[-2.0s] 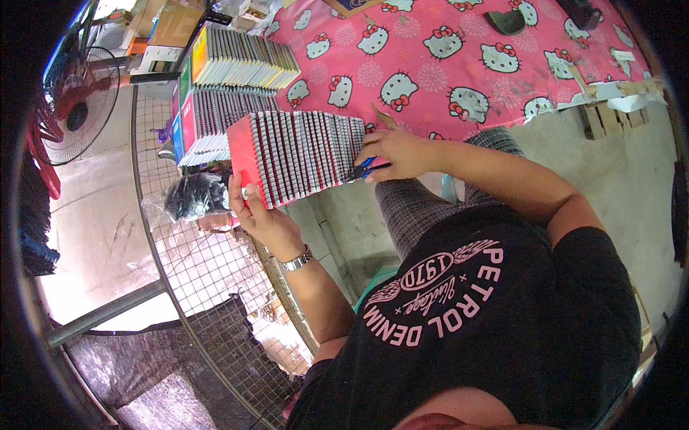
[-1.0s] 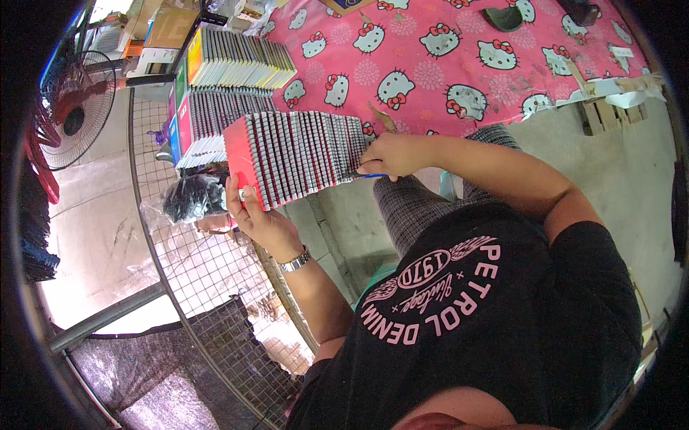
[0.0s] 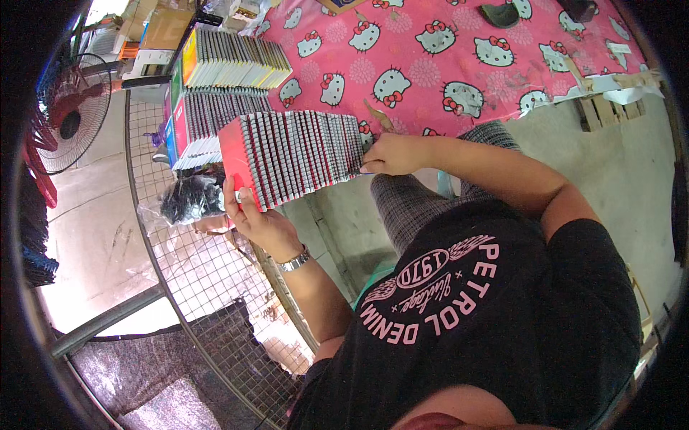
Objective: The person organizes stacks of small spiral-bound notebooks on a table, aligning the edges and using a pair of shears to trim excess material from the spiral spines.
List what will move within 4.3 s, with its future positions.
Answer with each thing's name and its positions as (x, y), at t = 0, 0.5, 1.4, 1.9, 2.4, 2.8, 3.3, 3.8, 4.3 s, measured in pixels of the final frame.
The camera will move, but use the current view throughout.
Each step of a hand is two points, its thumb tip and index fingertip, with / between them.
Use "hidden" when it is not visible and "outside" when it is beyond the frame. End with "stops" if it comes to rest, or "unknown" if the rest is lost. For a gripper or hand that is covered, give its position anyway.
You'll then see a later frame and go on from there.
right hand: (373, 182)/(366, 171) (373, 180)/(373, 173) (376, 177)/(368, 166) (376, 172)/(368, 161) (374, 166)/(369, 158) (382, 172)/(373, 160) (382, 173)/(379, 166) (383, 172)/(374, 163) (385, 172)/(372, 162)

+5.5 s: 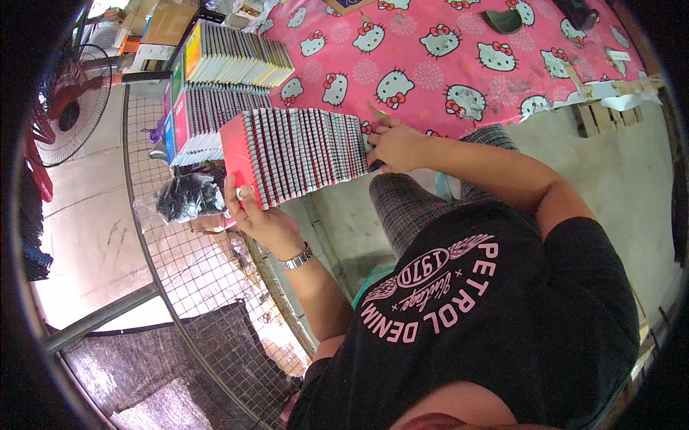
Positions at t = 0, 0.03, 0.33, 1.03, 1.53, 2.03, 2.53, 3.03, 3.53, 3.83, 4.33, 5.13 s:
stack of red spiral notebooks: (290, 153) (289, 152) (290, 152) (291, 158) (292, 149) (295, 155) (294, 146) (280, 132) (278, 133) (284, 133) (272, 129) (272, 129)
blue-handled cutters: (375, 166) (375, 165) (387, 143) (415, 92) (415, 92) (415, 92) (415, 92) (415, 92) (415, 92) (419, 97) (303, 136) (294, 148)
left hand: (242, 188)/(233, 175) (243, 188)/(233, 175) (241, 188)/(225, 175) (308, 171)/(317, 153) (274, 162)/(288, 143) (301, 183)/(314, 171) (276, 159)/(288, 143) (262, 138)/(281, 122) (233, 143)/(240, 126) (227, 147)/(234, 129) (286, 173)/(279, 175) (283, 177)/(283, 173)
right hand: (386, 170)/(375, 160) (385, 170)/(376, 160) (378, 168)/(381, 164) (332, 126)/(335, 121) (354, 115)/(356, 115) (341, 105)/(349, 109) (360, 110)/(362, 106) (322, 110)/(340, 101) (271, 120)/(271, 78) (426, 106)/(411, 80) (328, 127)/(293, 118) (314, 150)/(298, 123)

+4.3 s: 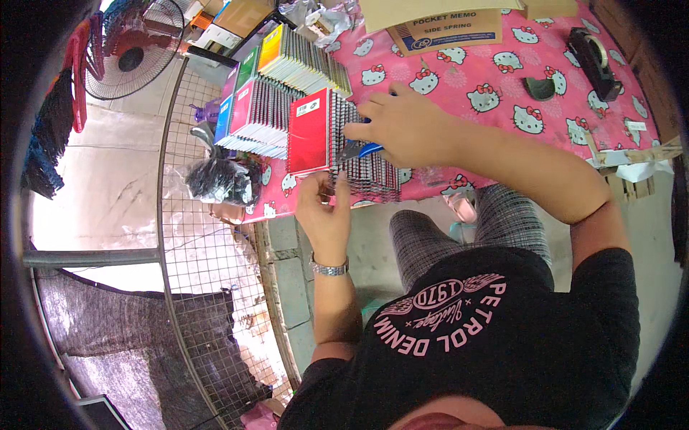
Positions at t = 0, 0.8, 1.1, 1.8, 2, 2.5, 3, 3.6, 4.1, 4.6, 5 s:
blue-handled cutters: (361, 150) (351, 158) (348, 155) (366, 153) (359, 163) (362, 166) (364, 168) (371, 167) (371, 172) stops
bunch of black spiral offcuts: hidden hidden hidden (331, 189) (332, 190) (336, 190) (341, 189) (341, 191) (344, 191) (350, 191) (352, 191)
left hand: (337, 178)/(329, 178) (332, 182)/(331, 178) (327, 182)/(331, 181) (336, 184)/(334, 183) (345, 186)/(342, 184) (348, 186)/(346, 187) (354, 186)/(351, 186) (350, 188)/(346, 188) (358, 191)/(353, 185) (362, 190)/(357, 187) (365, 189)/(360, 185)
right hand: (383, 149)/(357, 133) (367, 165)/(359, 138) (377, 152)/(369, 138) (375, 140)/(368, 131) (376, 150)/(367, 140) (381, 154)/(377, 147) (385, 158)/(383, 150) (386, 160)/(384, 151) (389, 164)/(387, 156) stops

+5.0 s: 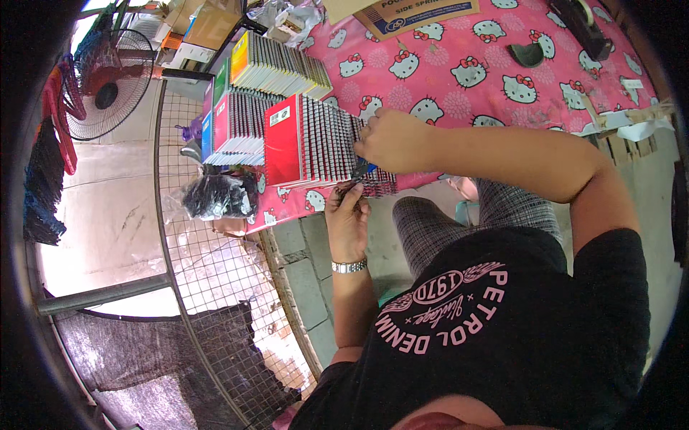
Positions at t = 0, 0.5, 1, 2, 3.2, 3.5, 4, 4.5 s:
blue-handled cutters: (364, 168) (368, 167) (370, 169) (385, 161) (379, 173) (381, 167) (381, 170) (383, 172)
bunch of black spiral offcuts: (342, 191) (346, 193) (350, 193) (362, 200) (356, 194) stops
left hand: (356, 187)/(351, 184) (360, 185)/(356, 185) (365, 184)/(358, 186) (367, 193)/(356, 185) (372, 188)/(364, 188) (374, 188)/(366, 188) stops
right hand: (379, 159)/(375, 149) (383, 158)/(379, 150) (385, 160)/(386, 152) (394, 152)/(389, 143) (390, 163)/(384, 155) (391, 157)/(384, 149) (388, 157)/(387, 151) (389, 160)/(391, 154)

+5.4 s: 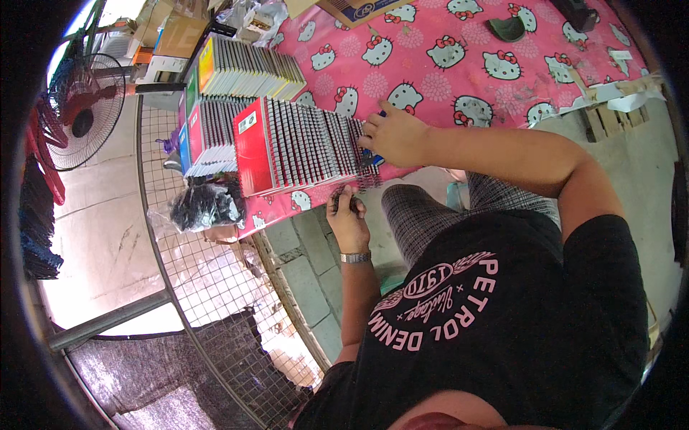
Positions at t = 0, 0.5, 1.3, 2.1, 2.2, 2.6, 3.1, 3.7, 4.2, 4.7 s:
blue-handled cutters: (374, 157) (374, 157) (369, 168) (378, 158) (381, 160) (381, 157) (381, 157) (380, 164) stops
bunch of black spiral offcuts: (342, 201) (344, 195) (350, 191) (348, 192) (351, 193) (351, 192) (353, 192) (364, 187) stops
left hand: (349, 185)/(346, 188) (356, 184)/(350, 184) (364, 184)/(357, 184) (362, 183)/(355, 184) (363, 182)/(356, 183) (365, 182)/(358, 183) (368, 182)/(362, 182) (379, 179)/(370, 179) stops
right hand: (380, 149)/(371, 140) (381, 149)/(377, 143) (379, 157)/(381, 152) (389, 151)/(389, 145) (385, 152)/(383, 145) (389, 148)/(390, 143) (388, 146)/(386, 140) (386, 152)/(382, 144) (391, 163)/(383, 152) (399, 162)/(385, 143)

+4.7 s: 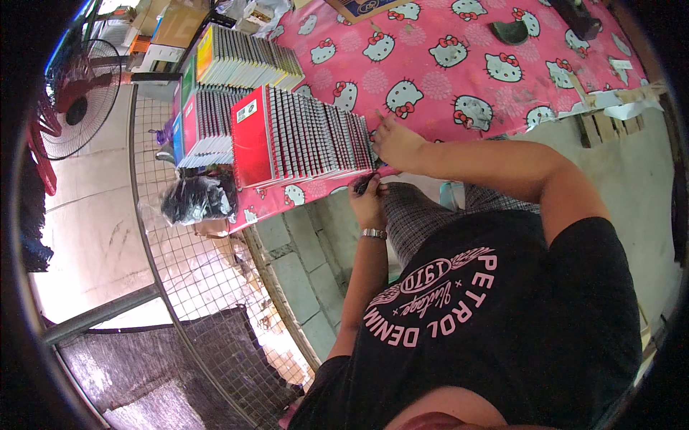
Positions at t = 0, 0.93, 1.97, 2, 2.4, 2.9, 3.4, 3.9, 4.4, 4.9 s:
blue-handled cutters: (380, 163) (412, 144) (359, 154) (353, 158) (322, 166) (319, 166) (324, 169) (330, 161) (336, 166) (329, 160)
bunch of black spiral offcuts: (363, 185) (150, 230) hidden hidden hidden hidden hidden hidden hidden hidden
left hand: (377, 177)/(368, 176) (141, 228)/(143, 226) (248, 136)/(231, 122) (267, 136)/(246, 121) (294, 143)/(280, 122) (294, 143)/(283, 120) (293, 143)/(283, 121) (290, 143)/(284, 120) (288, 148)/(282, 125) (285, 148)/(279, 125)
right hand: (396, 159)/(382, 140) (418, 151)/(409, 131) (370, 168)/(353, 131) (360, 177)/(339, 139) (337, 183)/(314, 154) (340, 178)/(309, 153) (342, 179)/(312, 156) (336, 170)/(329, 154) (350, 179)/(337, 161) (346, 173)/(326, 152)

